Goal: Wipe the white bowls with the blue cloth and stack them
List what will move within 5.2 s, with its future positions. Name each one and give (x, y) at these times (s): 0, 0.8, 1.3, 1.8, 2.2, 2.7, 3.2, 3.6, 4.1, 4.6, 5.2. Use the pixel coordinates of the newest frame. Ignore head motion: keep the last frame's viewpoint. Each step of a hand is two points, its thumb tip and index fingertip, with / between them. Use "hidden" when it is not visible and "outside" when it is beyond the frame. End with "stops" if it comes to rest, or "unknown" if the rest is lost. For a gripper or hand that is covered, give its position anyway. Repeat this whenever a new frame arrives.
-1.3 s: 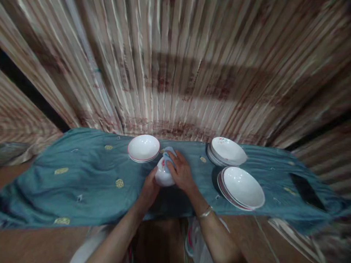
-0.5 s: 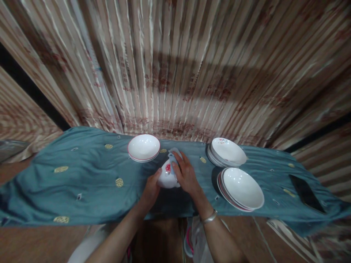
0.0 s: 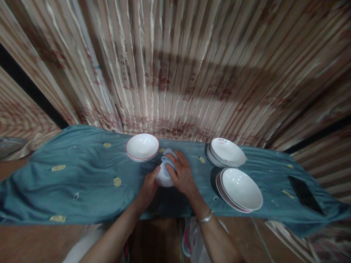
white bowl with red flower: (164, 175) (166, 170) (167, 171) (168, 171) (170, 171) (170, 168) (168, 164) (170, 161) (170, 167) (170, 167) (176, 165)
blue cloth: (168, 158) (174, 154) (173, 154) (177, 156) (184, 161) (183, 168) (176, 173) (173, 167) (172, 158) (172, 158) (167, 169)
left hand: (161, 167)/(167, 167) (155, 163)/(162, 160) (159, 163)/(164, 159) (155, 165)/(162, 163) (158, 164)/(165, 162) (160, 163)/(166, 159) (159, 161)/(167, 155) (162, 161)/(172, 157) (168, 162)/(173, 156) (166, 163)/(175, 157) (157, 162)/(172, 159)
right hand: (168, 165)/(166, 155) (176, 157)/(173, 152) (176, 160)/(172, 152) (180, 159)/(175, 154) (186, 163)/(182, 158) (179, 176)/(183, 165) (173, 186)/(177, 170) (172, 184)/(169, 170) (173, 169)/(170, 157) (172, 170)/(169, 158) (170, 182)/(162, 173)

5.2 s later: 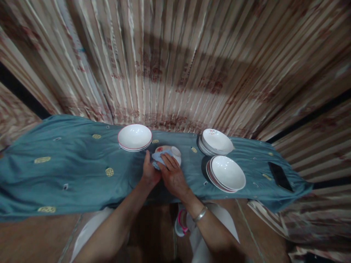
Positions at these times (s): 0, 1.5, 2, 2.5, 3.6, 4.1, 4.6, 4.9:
white bowl with red flower: (168, 154) (169, 160) (171, 164) (168, 165) (165, 161) (162, 157) (165, 154) (170, 152)
blue cloth: (160, 158) (182, 159) (177, 148) (172, 148) (180, 159) (171, 166) (164, 162) (164, 160)
left hand: (150, 152)/(165, 149) (161, 153)/(166, 151) (168, 156)/(172, 159) (165, 156)/(167, 157) (154, 153)/(158, 148) (154, 151)/(157, 146) (155, 150)/(162, 150) (156, 149)/(166, 151)
right hand: (163, 170)/(155, 162) (187, 154)/(181, 150) (182, 151)/(176, 144) (175, 154)/(171, 145) (178, 163)/(180, 154) (168, 180)/(174, 163) (166, 180)/(158, 167) (164, 176)/(156, 166)

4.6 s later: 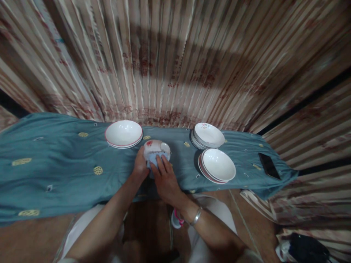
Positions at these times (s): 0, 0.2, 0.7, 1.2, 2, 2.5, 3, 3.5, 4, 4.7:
white bowl with red flower: (156, 150) (160, 148) (161, 152) (162, 157) (156, 158) (154, 157) (152, 153) (154, 151) (154, 153) (153, 153)
blue cloth: (155, 159) (154, 156) (161, 145) (171, 143) (167, 152) (166, 154) (158, 158) (154, 157) (158, 149) (162, 152)
right hand: (157, 176)/(149, 163) (155, 172)/(146, 163) (161, 158)/(158, 146) (173, 145)/(170, 139) (167, 152)/(168, 147) (163, 159)/(168, 150) (153, 171)/(159, 156) (149, 173)/(149, 159) (160, 153)/(159, 143) (162, 158)/(164, 150)

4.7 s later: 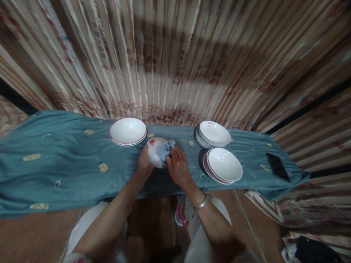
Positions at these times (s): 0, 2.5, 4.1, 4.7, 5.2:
white bowl with red flower: (157, 151) (165, 154) (162, 145) (161, 152) (166, 157)
blue cloth: (166, 150) (173, 140) (161, 168) (182, 149) (179, 149)
left hand: (147, 144)/(155, 141) (157, 145)/(161, 146) (164, 151)/(162, 150) (167, 167)/(165, 167) (171, 173)/(164, 148)
right hand: (166, 156)/(168, 148) (176, 140)/(172, 136) (157, 160)/(154, 165) (180, 151)/(177, 154) (183, 152)/(178, 150)

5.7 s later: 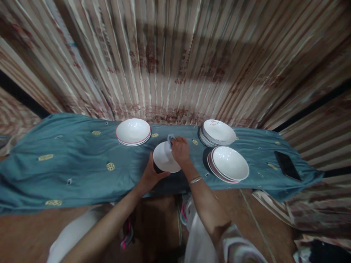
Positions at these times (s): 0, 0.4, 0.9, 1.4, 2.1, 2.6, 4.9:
blue cloth: (171, 141) (157, 144) (154, 167) (177, 165) (180, 145) hidden (250, 185)
left hand: (171, 172)/(156, 150) (169, 172)/(158, 151) (164, 170)/(162, 157) (169, 171)/(159, 150) stops
right hand: (173, 143)/(170, 144) (160, 147)/(156, 149) (161, 168)/(153, 171) (183, 166)/(177, 166) (184, 148)/(180, 147) unknown

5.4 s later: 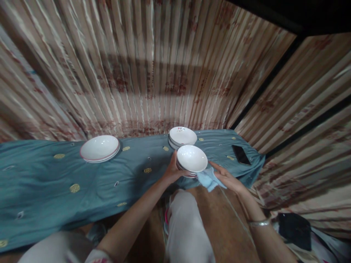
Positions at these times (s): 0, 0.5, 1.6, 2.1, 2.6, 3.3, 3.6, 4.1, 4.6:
blue cloth: (210, 179) (213, 174) (127, 172) (118, 160) (115, 160) (136, 179) (144, 159) (135, 171) (121, 171)
white bowl with red rim: (99, 148) (99, 148) (99, 148) (101, 150) (98, 150) (118, 160) (135, 171) (134, 173) (137, 170)
left hand: (190, 174)/(176, 149) (190, 173)/(181, 154) (107, 163)/(86, 157) (101, 160)/(85, 157) unknown
right hand: (210, 172)/(205, 162) (211, 167)/(205, 161) (127, 166)/(124, 172) (116, 150)/(120, 159) (114, 152)/(116, 157) (131, 168)/(138, 176) (145, 156)/(144, 161) (139, 171)/(133, 169) (127, 180)/(118, 175)

